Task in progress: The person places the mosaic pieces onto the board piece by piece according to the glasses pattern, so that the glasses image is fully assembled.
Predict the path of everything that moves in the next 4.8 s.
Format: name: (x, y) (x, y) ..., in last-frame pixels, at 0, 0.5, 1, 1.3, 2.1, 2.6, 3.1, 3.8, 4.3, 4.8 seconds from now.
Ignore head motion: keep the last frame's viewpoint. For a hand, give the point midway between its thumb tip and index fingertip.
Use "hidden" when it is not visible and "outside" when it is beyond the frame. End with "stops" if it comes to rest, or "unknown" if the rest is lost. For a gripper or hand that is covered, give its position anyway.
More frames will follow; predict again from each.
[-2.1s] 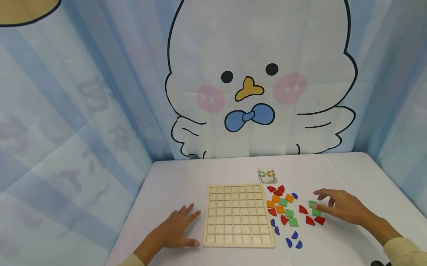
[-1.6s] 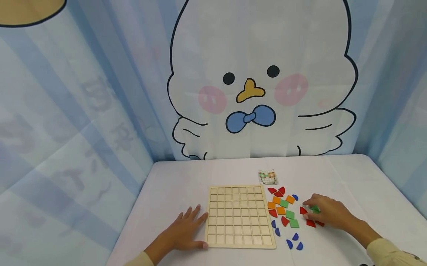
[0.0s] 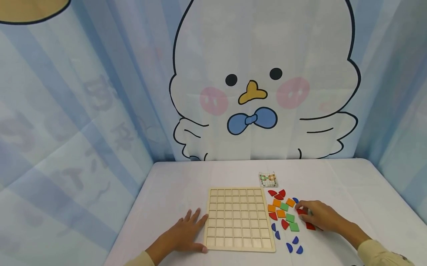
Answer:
red quarter-circle tile: (302, 212) (298, 207) (286, 201) (276, 199) (263, 195) (260, 197) stops
right hand: (296, 214) (294, 207) (282, 201) (273, 200) (262, 196) (258, 197) stops

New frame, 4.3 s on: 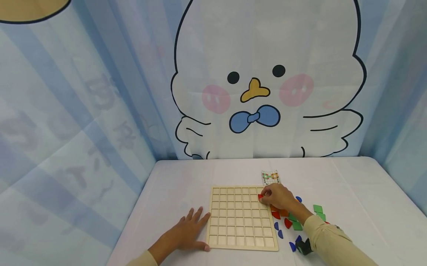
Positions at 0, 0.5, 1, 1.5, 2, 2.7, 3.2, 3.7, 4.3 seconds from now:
right hand: (261, 197) (260, 197) (261, 198) (261, 196) (270, 202) (272, 205) (272, 206) (271, 205) (268, 201)

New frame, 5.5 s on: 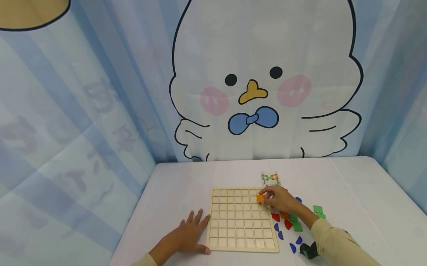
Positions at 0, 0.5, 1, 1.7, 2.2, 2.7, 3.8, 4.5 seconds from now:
right hand: (261, 197) (259, 197) (255, 197) (254, 198) (254, 199) (256, 194) (279, 190) (274, 192)

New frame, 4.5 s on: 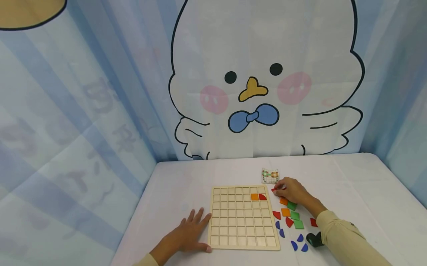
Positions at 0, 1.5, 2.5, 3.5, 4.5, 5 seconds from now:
red quarter-circle tile: (274, 190) (268, 191) (258, 194) (249, 196) (247, 198) (246, 197)
right hand: (275, 190) (265, 192) (258, 194) (250, 196) stops

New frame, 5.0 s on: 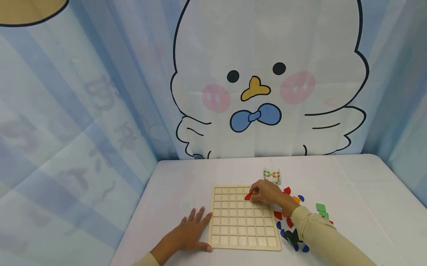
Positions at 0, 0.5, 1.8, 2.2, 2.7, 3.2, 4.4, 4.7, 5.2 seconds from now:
orange square tile: hidden hidden (285, 202) (285, 202) (285, 202) (284, 201) (268, 201) (264, 201) (259, 200)
right hand: (251, 197) (253, 194) (280, 200) (280, 200) (280, 201) (279, 202) (266, 201) (262, 201) (258, 200)

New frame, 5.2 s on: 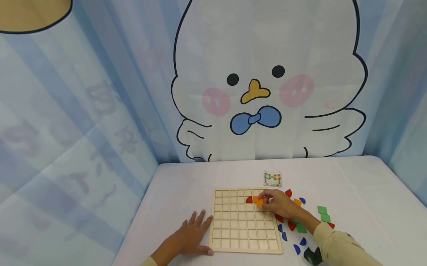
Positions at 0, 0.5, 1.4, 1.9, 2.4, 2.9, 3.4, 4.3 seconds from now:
orange square tile: (260, 202) (256, 204) (250, 206) stops
right hand: (258, 202) (256, 203) (251, 205) (251, 206) (251, 206) (251, 207) (254, 202) (279, 194)

